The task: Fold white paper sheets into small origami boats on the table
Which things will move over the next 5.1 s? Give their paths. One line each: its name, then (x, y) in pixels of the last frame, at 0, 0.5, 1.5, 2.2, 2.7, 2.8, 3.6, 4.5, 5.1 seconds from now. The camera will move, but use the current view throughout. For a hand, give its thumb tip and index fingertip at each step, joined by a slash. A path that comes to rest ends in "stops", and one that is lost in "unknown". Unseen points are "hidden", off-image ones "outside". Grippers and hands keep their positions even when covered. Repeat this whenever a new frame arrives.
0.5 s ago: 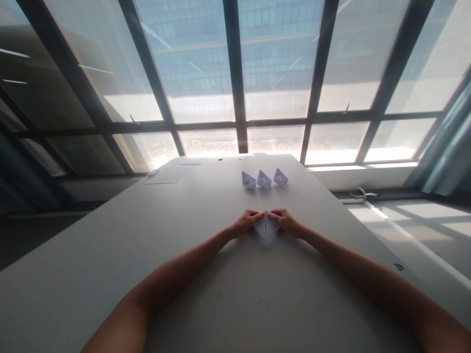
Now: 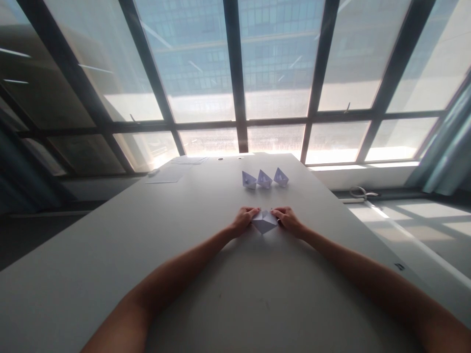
white origami paper boat: (264, 223) (263, 206) (263, 215) (267, 216) (267, 213) (263, 209) (261, 214) (263, 210) (264, 204)
left hand: (262, 208)/(260, 218) (246, 198)/(246, 202) (265, 215)/(266, 211) (259, 205)/(261, 208) (265, 212)/(268, 214) (265, 212)/(268, 213) (252, 198)/(252, 200) (254, 199)/(256, 204) (264, 207)/(257, 204)
right hand: (271, 211)/(274, 219) (281, 201)/(282, 209) (265, 223)/(271, 228) (267, 218)/(268, 222) (265, 218)/(265, 222) (264, 222)/(264, 224) (266, 230)/(269, 233) (266, 226)/(269, 229) (266, 220)/(268, 227)

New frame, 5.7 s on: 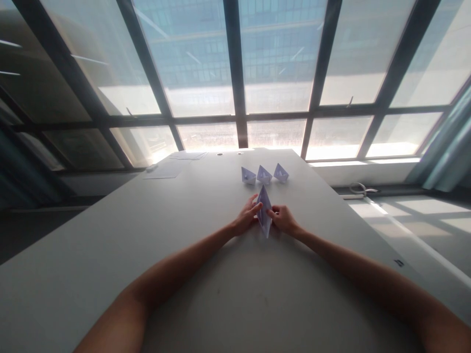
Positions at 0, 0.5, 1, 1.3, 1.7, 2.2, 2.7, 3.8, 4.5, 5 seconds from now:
white origami paper boat: (264, 211) (264, 212) (265, 210) (268, 212) (265, 210) (267, 214) (268, 218) (299, 174) stops
left hand: (262, 203)/(261, 195) (265, 214)/(266, 213) (261, 214)/(265, 210) (262, 215)/(266, 211) (265, 216)/(266, 212) (251, 201)/(251, 199) (248, 204)/(249, 200) (246, 210)/(249, 206) (259, 217)/(258, 202) (260, 217)/(263, 207)
right hand: (266, 210)/(267, 217) (267, 212)/(270, 213) (272, 212)/(272, 209) (275, 213)/(268, 207) (271, 211)/(272, 208) (276, 203)/(278, 206) (269, 211)/(273, 213) unknown

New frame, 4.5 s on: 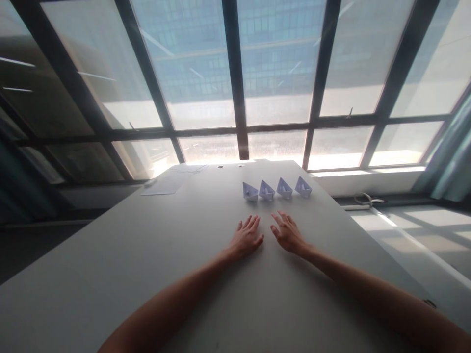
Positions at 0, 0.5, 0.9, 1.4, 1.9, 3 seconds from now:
white folded origami paper: (250, 192) (250, 192) (250, 192) (250, 192) (250, 192) (273, 227)
left hand: (263, 236)/(261, 218) (264, 236)/(266, 224) (264, 236)/(266, 224) (256, 217)/(256, 205) (249, 201)/(249, 198) (265, 229)/(266, 232)
right hand: (272, 226)/(272, 214) (272, 231)/(271, 220) (273, 231)/(271, 221) (272, 231)/(271, 221) (272, 231)/(270, 222) (276, 216)/(271, 219)

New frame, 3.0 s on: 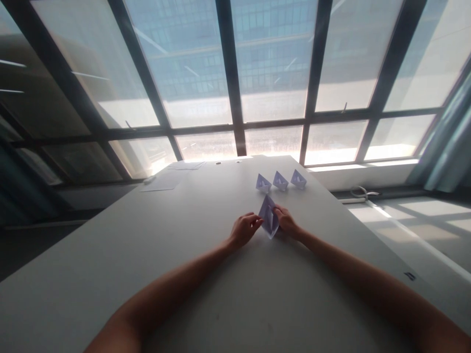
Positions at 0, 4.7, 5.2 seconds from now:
left hand: (262, 220)/(263, 223) (263, 219)/(259, 220) (259, 219)/(258, 213)
right hand: (273, 208)/(268, 211) outside (283, 208)/(286, 204)

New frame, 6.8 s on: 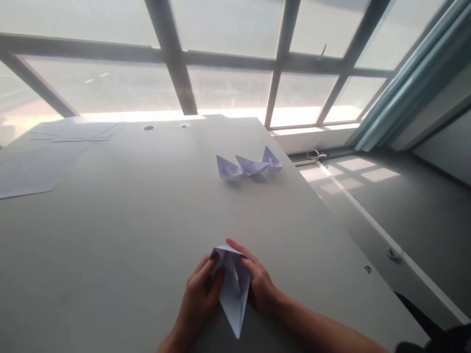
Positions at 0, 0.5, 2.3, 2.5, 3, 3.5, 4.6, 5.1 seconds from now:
white folded origami paper: (233, 283) (237, 286) (222, 224) (221, 224) (213, 231) (213, 230) (206, 208) (202, 214)
left hand: (225, 272)/(229, 259) (225, 272)/(232, 255) (210, 218)/(193, 201) (214, 225)/(201, 202) (205, 223)/(208, 215) (204, 222)/(207, 215) (178, 213)/(181, 212) (167, 222)/(160, 212)

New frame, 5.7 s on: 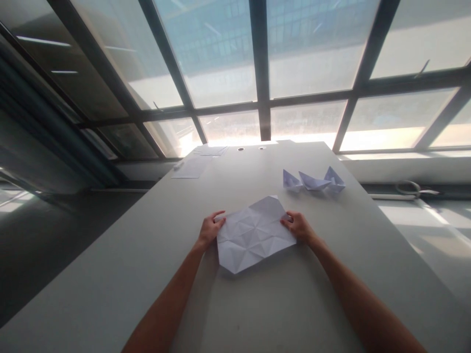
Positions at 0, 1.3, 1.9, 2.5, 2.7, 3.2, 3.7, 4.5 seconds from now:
white folded origami paper: (254, 234) (236, 225) (241, 229) (241, 231) (240, 231) (237, 231) (232, 224) (225, 224)
left hand: (227, 219)/(225, 213) (243, 218)/(239, 207) unknown
right hand: (281, 221)/(282, 223) (251, 244)/(254, 227) (245, 235)/(247, 219) (242, 235)/(247, 216) (251, 220)/(253, 207) (253, 223)/(253, 210) (246, 264)/(239, 245) (300, 189)/(295, 187)

